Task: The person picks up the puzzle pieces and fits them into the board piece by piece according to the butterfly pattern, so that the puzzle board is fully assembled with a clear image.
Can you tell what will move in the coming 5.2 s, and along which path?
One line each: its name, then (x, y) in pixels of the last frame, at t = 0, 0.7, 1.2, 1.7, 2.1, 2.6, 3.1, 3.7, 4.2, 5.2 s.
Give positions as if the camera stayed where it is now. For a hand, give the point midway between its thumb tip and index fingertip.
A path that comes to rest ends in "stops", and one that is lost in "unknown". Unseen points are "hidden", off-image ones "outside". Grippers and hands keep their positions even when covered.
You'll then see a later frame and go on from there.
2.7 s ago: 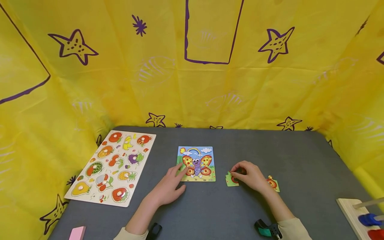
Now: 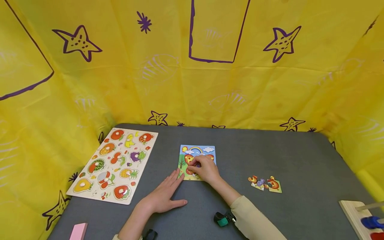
purple butterfly body puzzle piece: (257, 182) (257, 182) (257, 182) (257, 182) (258, 182) (258, 181) (253, 179) (223, 174) (199, 171) (197, 171)
left hand: (183, 189) (187, 183) stops
right hand: (187, 169) (187, 168) (190, 166) (216, 167) (239, 178) (255, 184) (251, 181) (221, 174) (199, 170) (195, 170)

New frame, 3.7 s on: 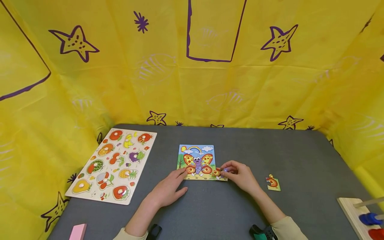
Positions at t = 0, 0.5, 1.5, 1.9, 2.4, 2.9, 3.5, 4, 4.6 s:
purple butterfly body puzzle piece: (221, 173) (198, 170) stops
left hand: (185, 182) (185, 182) (186, 182) (186, 182) (186, 182) (189, 180) (194, 181) stops
right hand: (220, 173) (198, 169) (194, 169) (194, 170) (194, 170) (196, 172) (207, 169) (246, 175) (270, 183)

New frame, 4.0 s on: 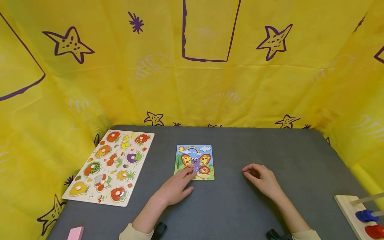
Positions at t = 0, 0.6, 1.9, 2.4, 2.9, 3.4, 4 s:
orange butterfly wing puzzle piece: (270, 181) (271, 181) (223, 173) (207, 170) stops
right hand: (243, 174) (268, 182) (224, 172) (208, 168) stops

